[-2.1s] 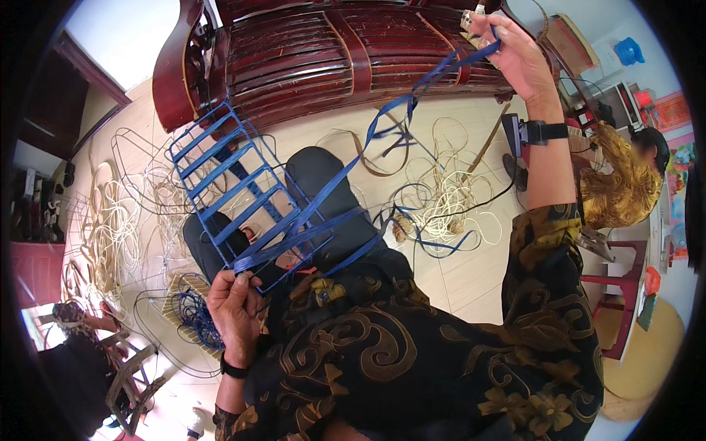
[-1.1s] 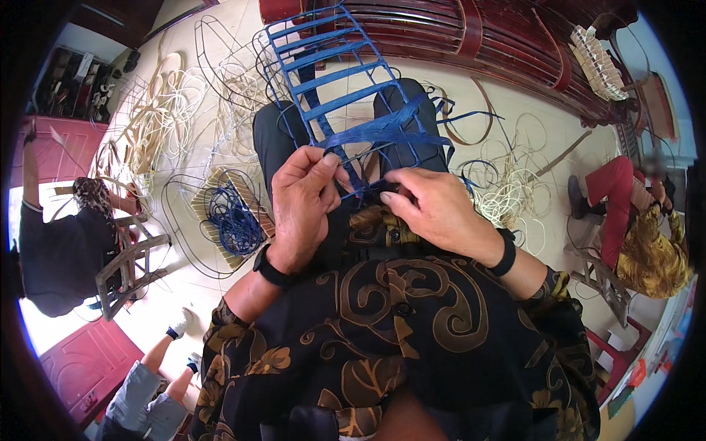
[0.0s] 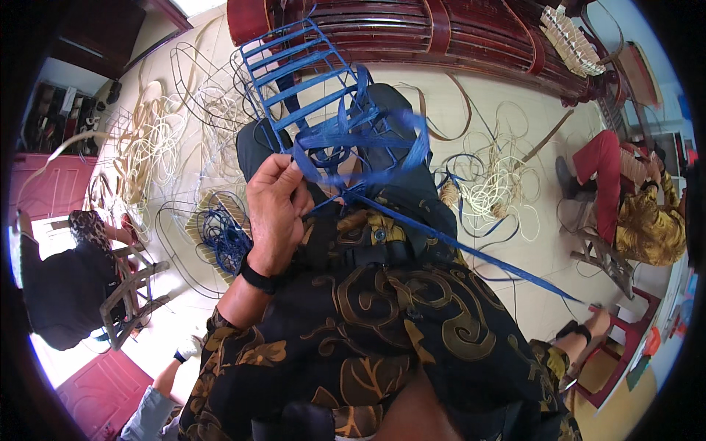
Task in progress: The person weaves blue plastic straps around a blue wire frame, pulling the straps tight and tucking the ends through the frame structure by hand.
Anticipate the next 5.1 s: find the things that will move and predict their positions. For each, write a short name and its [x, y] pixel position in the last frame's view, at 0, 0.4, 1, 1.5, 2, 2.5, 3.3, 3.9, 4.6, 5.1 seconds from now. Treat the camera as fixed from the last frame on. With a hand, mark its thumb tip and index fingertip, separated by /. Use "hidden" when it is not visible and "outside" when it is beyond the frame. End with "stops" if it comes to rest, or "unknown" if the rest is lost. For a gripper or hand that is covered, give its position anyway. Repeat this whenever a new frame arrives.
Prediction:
blue wire basket frame: [311, 110] [317, 111] [315, 112] [323, 110] [325, 112] [327, 110] [331, 111] [328, 118] [326, 110] [315, 103]
long blue plastic strap: [370, 176] [365, 123] [356, 141] [387, 191] [388, 209] [439, 212] [519, 211] [505, 189] [434, 150] [319, 163]
left hand: [296, 157]/[302, 165] [297, 155]/[302, 163] [301, 154]/[306, 162] [295, 156]/[300, 162] [289, 157]/[294, 164] [279, 162]/[287, 168] [268, 159]/[279, 164] [280, 178]/[290, 181] [302, 180]/[308, 182] [298, 175]/[306, 177]
right hand: [605, 304]/[602, 304] [437, 177]/[433, 165] [431, 231]/[432, 234] [558, 313]/[562, 314] [453, 222]/[445, 202] [531, 208]/[530, 200] [581, 287]/[577, 286] [557, 215]/[558, 209] [503, 133]/[507, 124] [324, 174]/[313, 147]

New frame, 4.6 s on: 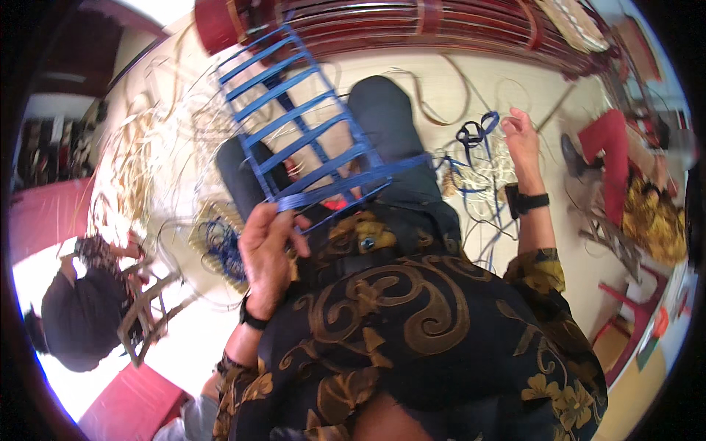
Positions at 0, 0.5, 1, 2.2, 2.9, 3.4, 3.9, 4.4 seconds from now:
blue wire basket frame: [300, 130] [293, 127] [290, 120] [300, 115] [301, 114] [299, 119] [292, 135] [294, 133]
long blue plastic strap: [425, 160] [299, 194] [270, 191] [272, 183] [275, 184] [267, 173] [254, 140] [340, 72]
left hand: [286, 210]/[292, 211] [281, 206]/[290, 206] [280, 205]/[283, 202] [288, 202]/[266, 183] [268, 200]/[270, 198] [235, 174]/[234, 167] [262, 131]/[263, 91] [214, 106]/[234, 102]
right hand: [503, 121]/[507, 110] [304, 209]/[287, 183] [264, 172]/[267, 164] [264, 165]/[269, 154] [264, 157]/[273, 145] [262, 146]/[266, 140] [241, 113]/[239, 115] [482, 91]/[476, 85]

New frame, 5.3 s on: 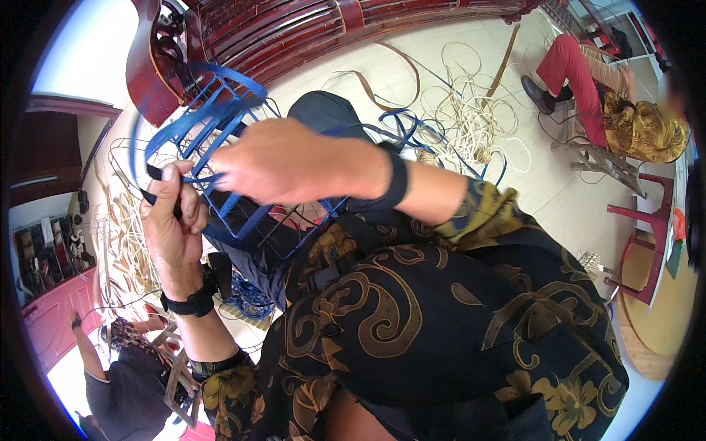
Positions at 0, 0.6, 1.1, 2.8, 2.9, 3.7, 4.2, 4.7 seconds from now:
long blue plastic strap: [199, 116] [340, 107] [216, 112] [331, 62] [318, 46] [342, 80] [331, 153] [288, 124]
left hand: [164, 168]/[185, 166] [157, 173]/[174, 163] [188, 157]/[206, 156] [172, 165]/[195, 148] [215, 156]/[237, 138] [199, 151]/[220, 143] [169, 161]/[187, 166] [248, 154]/[262, 147]
right hand: [233, 184]/[244, 171] [481, 90]/[480, 105] [258, 181]/[272, 175] [469, 92]/[453, 98] [383, 111]/[376, 117] [462, 110]/[450, 115] [439, 166]/[444, 171] [458, 119]/[447, 130]

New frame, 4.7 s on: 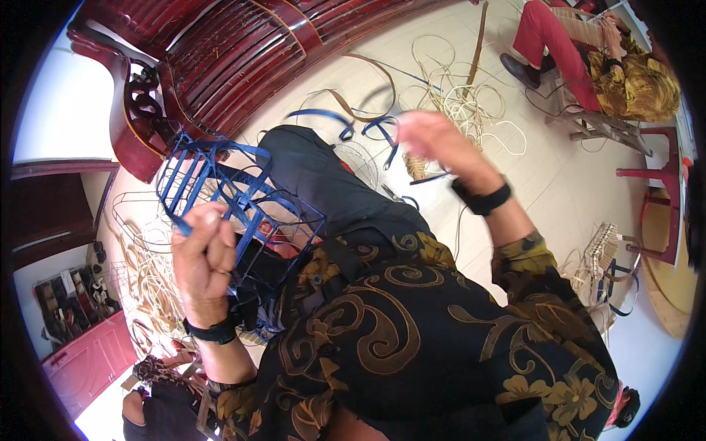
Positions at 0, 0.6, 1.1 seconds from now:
long blue plastic strap: [237, 176] [308, 182] [256, 217]
left hand: [207, 213]/[221, 201] [147, 239]/[154, 246] [195, 223]/[221, 214]
right hand: [410, 125]/[403, 140] [469, 147]/[472, 152] [246, 186]/[256, 191]

